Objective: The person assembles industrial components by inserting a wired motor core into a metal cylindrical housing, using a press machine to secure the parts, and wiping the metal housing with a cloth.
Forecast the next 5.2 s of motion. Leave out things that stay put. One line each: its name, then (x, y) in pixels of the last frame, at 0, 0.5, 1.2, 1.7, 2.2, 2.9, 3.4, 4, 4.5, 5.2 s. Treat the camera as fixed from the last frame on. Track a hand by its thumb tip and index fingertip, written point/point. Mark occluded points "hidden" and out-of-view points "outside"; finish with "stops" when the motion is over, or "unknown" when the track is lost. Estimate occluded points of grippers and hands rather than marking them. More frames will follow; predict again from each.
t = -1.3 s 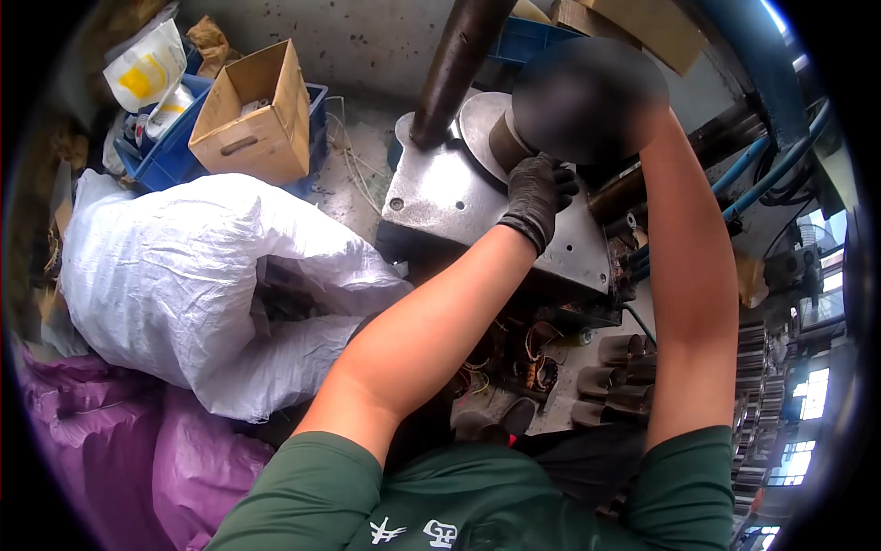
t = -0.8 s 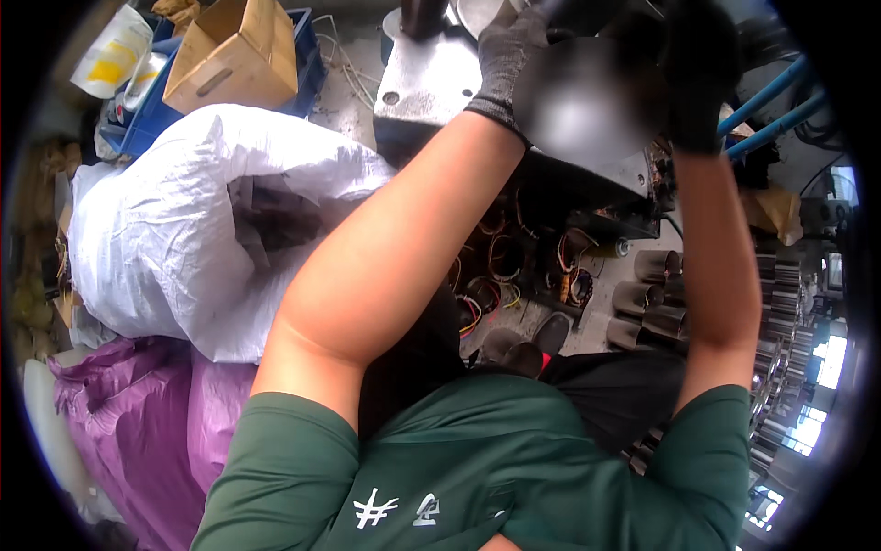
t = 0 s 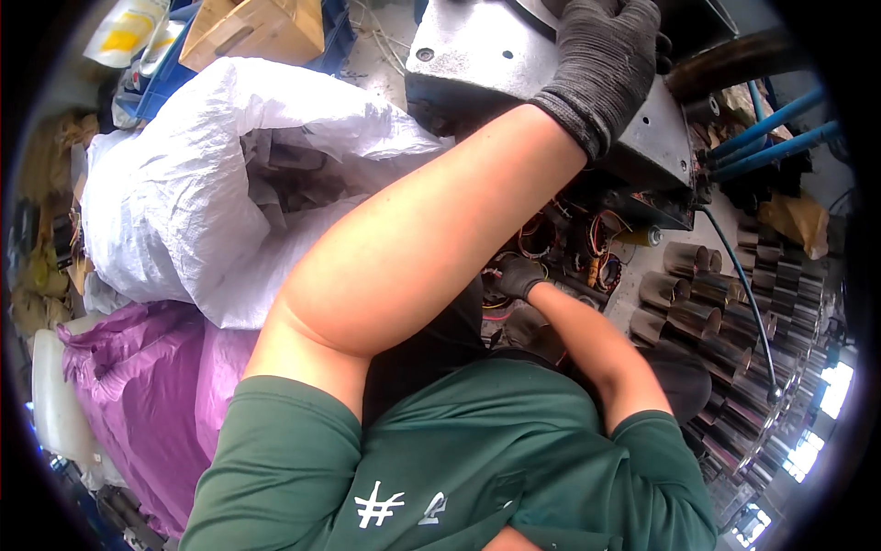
ring-shaped motor core with colored wires: hidden (666, 188) (738, 189) (730, 184) (708, 180) (715, 188) (677, 176) (714, 196) (731, 197) (704, 178)
left hand: outside/(651, 20) (657, 68)/(644, 61) (697, 230)/(697, 142) (695, 206)/(738, 171) (681, 162)/(726, 126) (704, 201)/(724, 132) (657, 154)/(662, 119) (696, 199)/(695, 134) (684, 221)/(735, 167) (693, 213)/(706, 176)
right hand: (491, 279)/(495, 260) (672, 216)/(686, 197) (731, 226)/(723, 189) (711, 213)/(701, 185) (687, 234)/(700, 166) (703, 201)/(696, 179) (668, 222)/(686, 183) (714, 220)/(719, 179) (723, 226)/(728, 180) (729, 215)/(709, 168)

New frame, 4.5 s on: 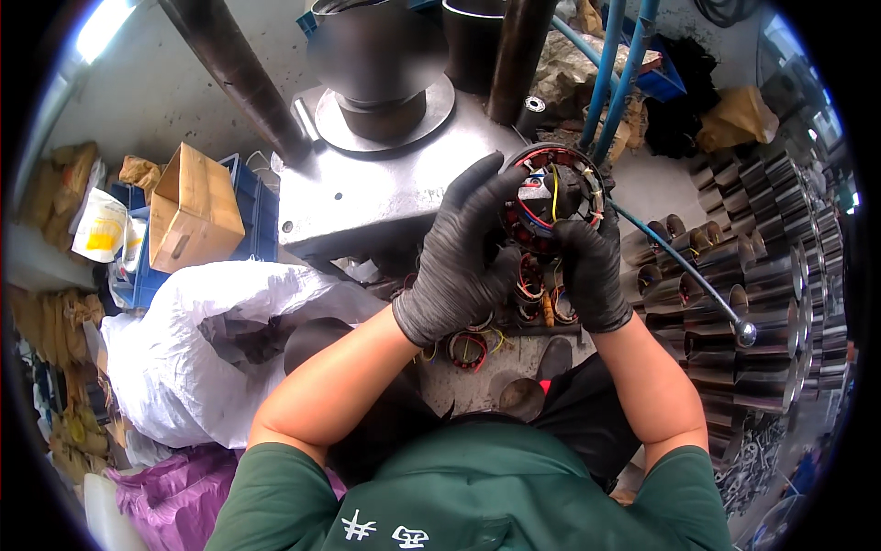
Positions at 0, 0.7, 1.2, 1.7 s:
ring-shaped motor core with colored wires: (553, 193) (522, 196) (441, 153) (401, 156)
left hand: (511, 251)/(516, 171) (525, 235)/(514, 195) (375, 154)/(444, 142) (321, 154)/(436, 145)
right hand: (564, 225)/(560, 174) (559, 213)/(546, 174) (548, 165)/(558, 149) (562, 180)/(545, 167)

